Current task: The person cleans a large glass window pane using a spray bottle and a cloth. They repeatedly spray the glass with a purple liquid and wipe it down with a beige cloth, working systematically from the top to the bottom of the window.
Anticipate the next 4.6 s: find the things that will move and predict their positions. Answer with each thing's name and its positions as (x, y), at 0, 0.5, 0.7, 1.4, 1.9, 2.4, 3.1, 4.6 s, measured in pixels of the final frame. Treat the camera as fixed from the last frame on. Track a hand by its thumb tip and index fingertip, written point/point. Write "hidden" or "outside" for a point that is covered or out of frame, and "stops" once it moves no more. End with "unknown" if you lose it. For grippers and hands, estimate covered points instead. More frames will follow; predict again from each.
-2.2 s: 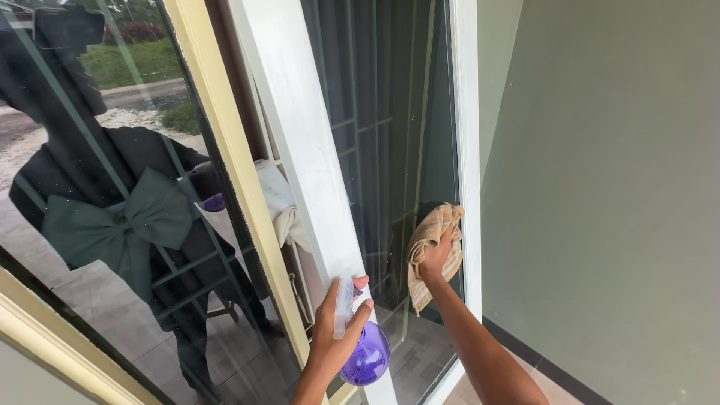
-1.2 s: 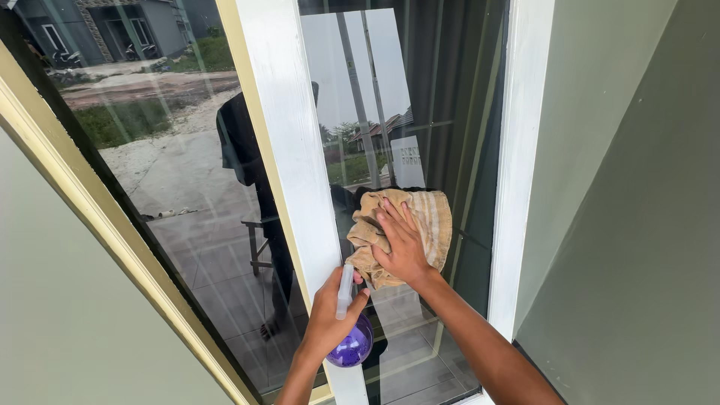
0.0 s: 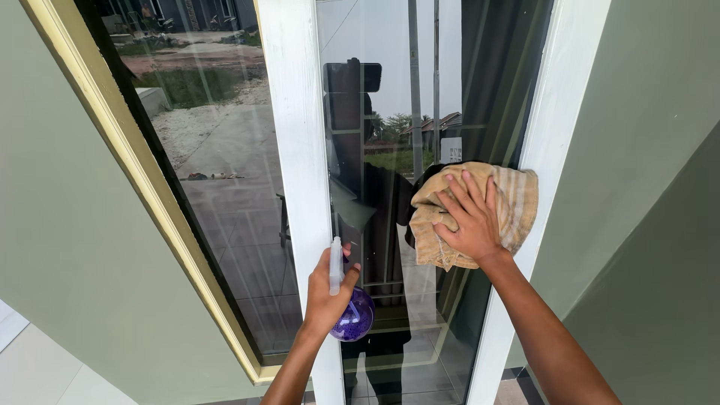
left hand: (356, 264)/(350, 253) (384, 264)/(378, 252) (389, 261)/(382, 248) (389, 264)/(383, 255) (379, 285)/(377, 275) (359, 297)/(348, 283) (367, 301)/(356, 289) (372, 299)/(364, 285)
right hand: (436, 218)/(438, 190) (399, 133)/(434, 95) (393, 185)/(383, 155) (501, 140)/(538, 107) (470, 194)/(508, 177) (341, 206)/(368, 170) (434, 249)/(439, 221) (438, 221)/(460, 184)

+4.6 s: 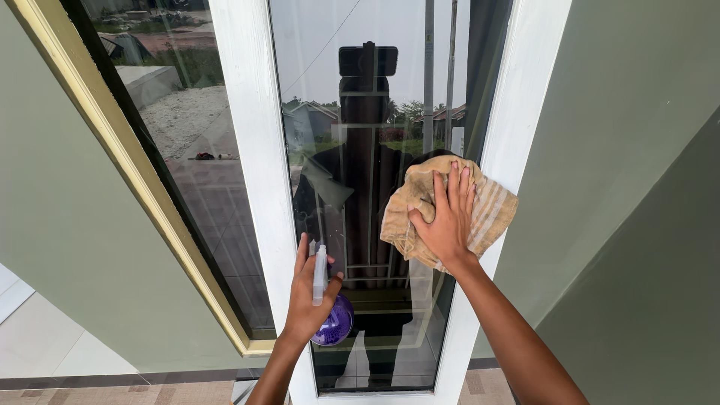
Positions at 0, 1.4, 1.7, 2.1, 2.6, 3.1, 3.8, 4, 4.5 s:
left hand: (339, 278)/(333, 265) (353, 237)/(344, 223) (347, 225)/(339, 212) (348, 217)/(340, 206) (351, 225)/(344, 214) (347, 228)/(341, 217) (344, 223)/(340, 215) stops
right hand: (413, 207)/(436, 172) (351, 126)/(330, 114) (385, 115)/(365, 90) (420, 80)/(431, 39) (427, 50)/outside (351, 71)/(366, 22) (403, 145)/(413, 114) (418, 139)/(437, 101) (435, 107)/(439, 68)

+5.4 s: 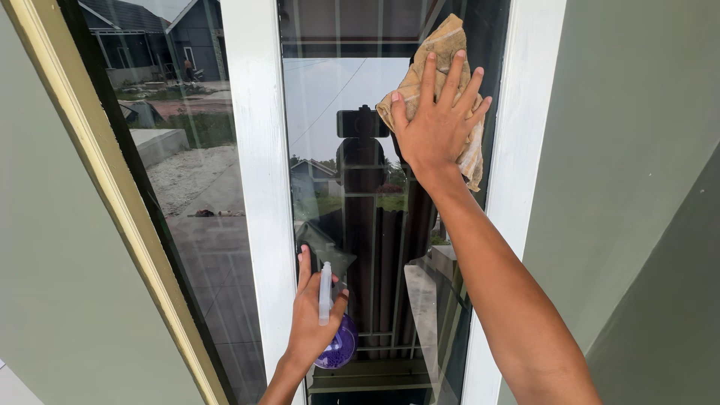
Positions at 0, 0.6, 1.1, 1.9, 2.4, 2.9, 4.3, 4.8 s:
left hand: (342, 291)/(338, 286) (358, 284)/(347, 271) (372, 296)/(361, 287) (397, 334)/(388, 319) (341, 356)/(328, 339) (330, 369)/(317, 352) (297, 403)/(295, 382) (298, 402)/(299, 381)
right hand: (397, 94)/(432, 54) (427, 133)/(403, 120) (494, 172)/(502, 147) (465, 267)/(479, 247) (404, 264)/(423, 245) (323, 312)/(308, 301) (311, 357)/(294, 342) (390, 366)/(389, 345)

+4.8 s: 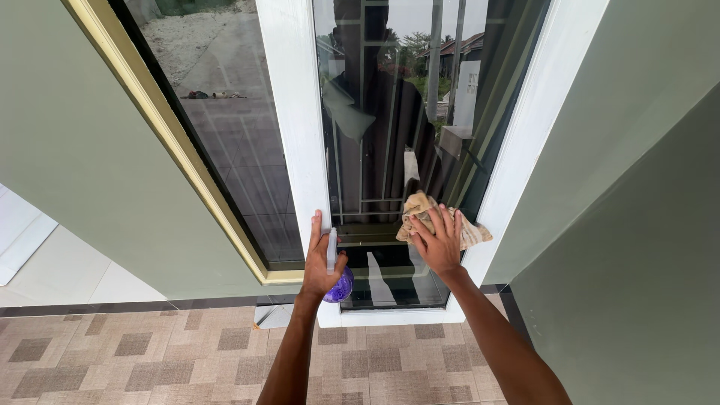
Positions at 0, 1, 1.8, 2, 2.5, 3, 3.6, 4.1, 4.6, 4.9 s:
left hand: (341, 255)/(339, 241) (344, 258)/(341, 246) (345, 261)/(341, 251) (347, 265)/(342, 254) (351, 257)/(345, 248) (363, 229)/(357, 220) (366, 234)/(360, 228) (365, 236)/(359, 230) (357, 232)/(349, 223) (369, 185)/(362, 177)
right hand: (412, 234)/(412, 217) (410, 200)/(402, 175) (393, 216)/(392, 194) (432, 164)/(436, 136) (437, 201)/(451, 183) (385, 196)/(378, 171) (448, 175)/(469, 153) (405, 154)/(404, 125) (460, 145)/(479, 117) (433, 181)/(443, 157)

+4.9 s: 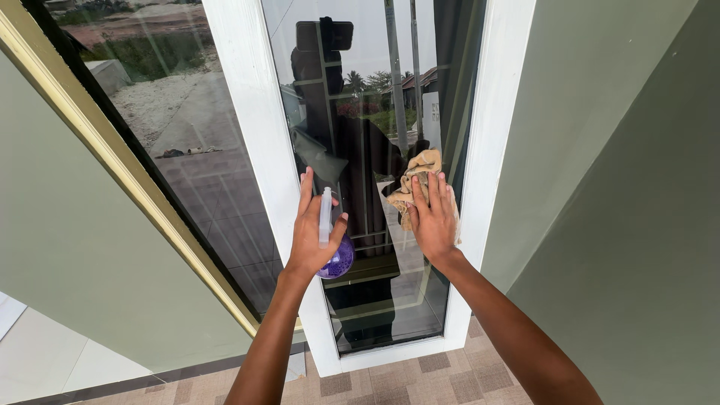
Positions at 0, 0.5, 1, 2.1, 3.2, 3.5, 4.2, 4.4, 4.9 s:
left hand: (345, 213)/(337, 206) (349, 194)/(340, 190) (345, 173)/(337, 169) (340, 167)/(331, 164) (373, 194)/(362, 186) (411, 221)/(400, 210) (481, 209)/(469, 196) (498, 204)/(485, 192) (500, 207)/(486, 198)
right hand: (409, 202)/(415, 178) (430, 126)/(442, 97) (436, 47)/(450, 17) (371, 65)/(357, 43) (471, 113)/(480, 84) (478, 158)/(485, 134) (493, 170)/(492, 148) (498, 75)/(500, 43) outside

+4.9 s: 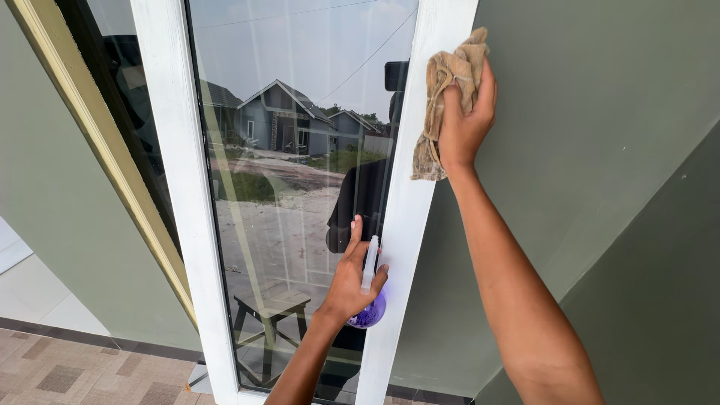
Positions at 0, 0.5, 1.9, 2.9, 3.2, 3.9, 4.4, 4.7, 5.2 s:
left hand: (386, 266)/(379, 253) (379, 275)/(372, 260) (312, 319)/(310, 308) (223, 325)/(224, 313) (231, 328)/(235, 316) (229, 276)/(227, 267) (252, 240)/(252, 229) (275, 231)/(279, 219) (327, 201)/(332, 197)
right hand: (455, 84)/(482, 55) (422, 212)/(443, 190) (369, 198)/(375, 173) (250, 275)/(243, 256) (285, 296)/(276, 277) (330, 192)/(349, 168) (323, 261)/(314, 240) (356, 242)/(351, 224) (345, 249)/(348, 233)

